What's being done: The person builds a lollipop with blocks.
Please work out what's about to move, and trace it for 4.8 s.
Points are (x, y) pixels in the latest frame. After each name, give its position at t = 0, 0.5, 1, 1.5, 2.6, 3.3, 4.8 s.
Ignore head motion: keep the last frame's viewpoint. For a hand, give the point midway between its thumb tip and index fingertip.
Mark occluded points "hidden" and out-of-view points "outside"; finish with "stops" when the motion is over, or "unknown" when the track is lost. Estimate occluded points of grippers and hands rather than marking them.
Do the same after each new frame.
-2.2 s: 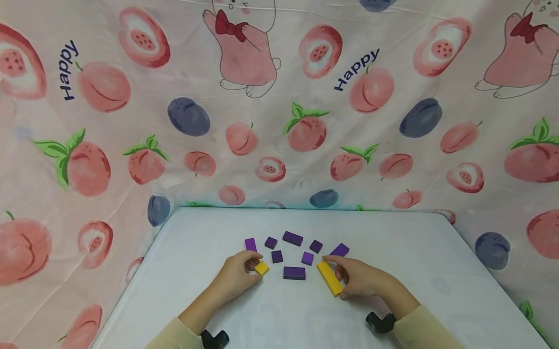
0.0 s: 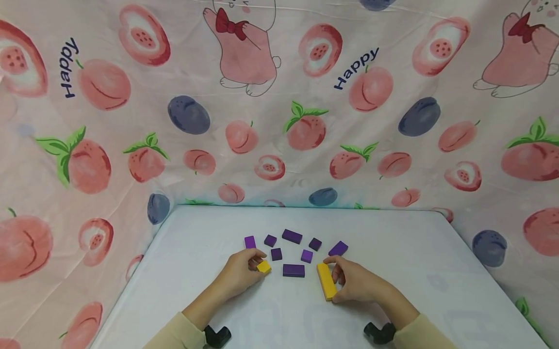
small yellow square block: (264, 268) (268, 272) (272, 277) (276, 282) (281, 285) (281, 285) (287, 283)
long yellow block: (327, 281) (320, 290) (313, 299) (305, 307) (296, 311) stops
left hand: (267, 266) (271, 270) (275, 276) (279, 280) (284, 284) (281, 286) (287, 283)
right hand: (328, 281) (321, 289) (314, 298) (306, 306) (296, 312) stops

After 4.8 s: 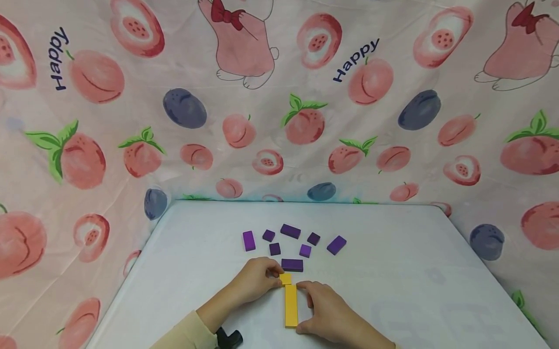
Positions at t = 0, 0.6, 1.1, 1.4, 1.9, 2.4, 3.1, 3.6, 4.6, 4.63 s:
left hand: (285, 279) (287, 279) (288, 279) (288, 278) (288, 279) (288, 279) (284, 273) (284, 265) stops

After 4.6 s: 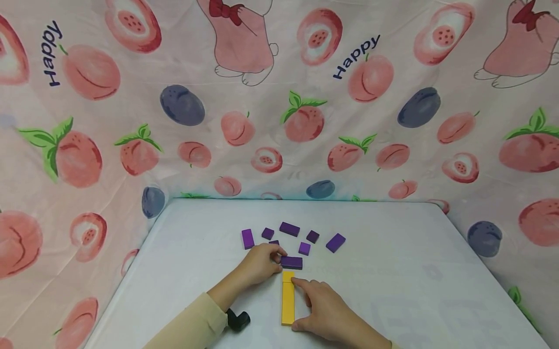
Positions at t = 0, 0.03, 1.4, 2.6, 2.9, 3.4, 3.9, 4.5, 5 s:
left hand: (286, 263) (286, 263) (284, 266) (283, 266) (283, 266) (282, 265) (283, 270) (289, 278) (290, 280)

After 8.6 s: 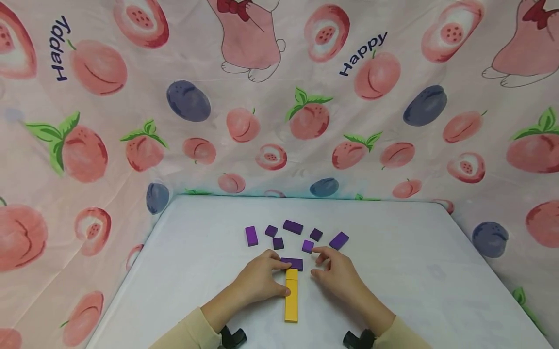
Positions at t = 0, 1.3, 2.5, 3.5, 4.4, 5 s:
small bright purple square block: (307, 246) (307, 246) (307, 246) (300, 250) stops
right hand: (312, 260) (311, 248) (309, 247) (302, 250) stops

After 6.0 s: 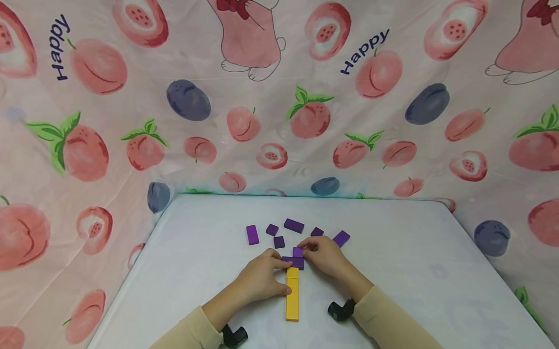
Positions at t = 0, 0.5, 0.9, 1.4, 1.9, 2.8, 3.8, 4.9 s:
right hand: (302, 250) (301, 250) (301, 249) (303, 249) (309, 248) (327, 247) (343, 242) (342, 241)

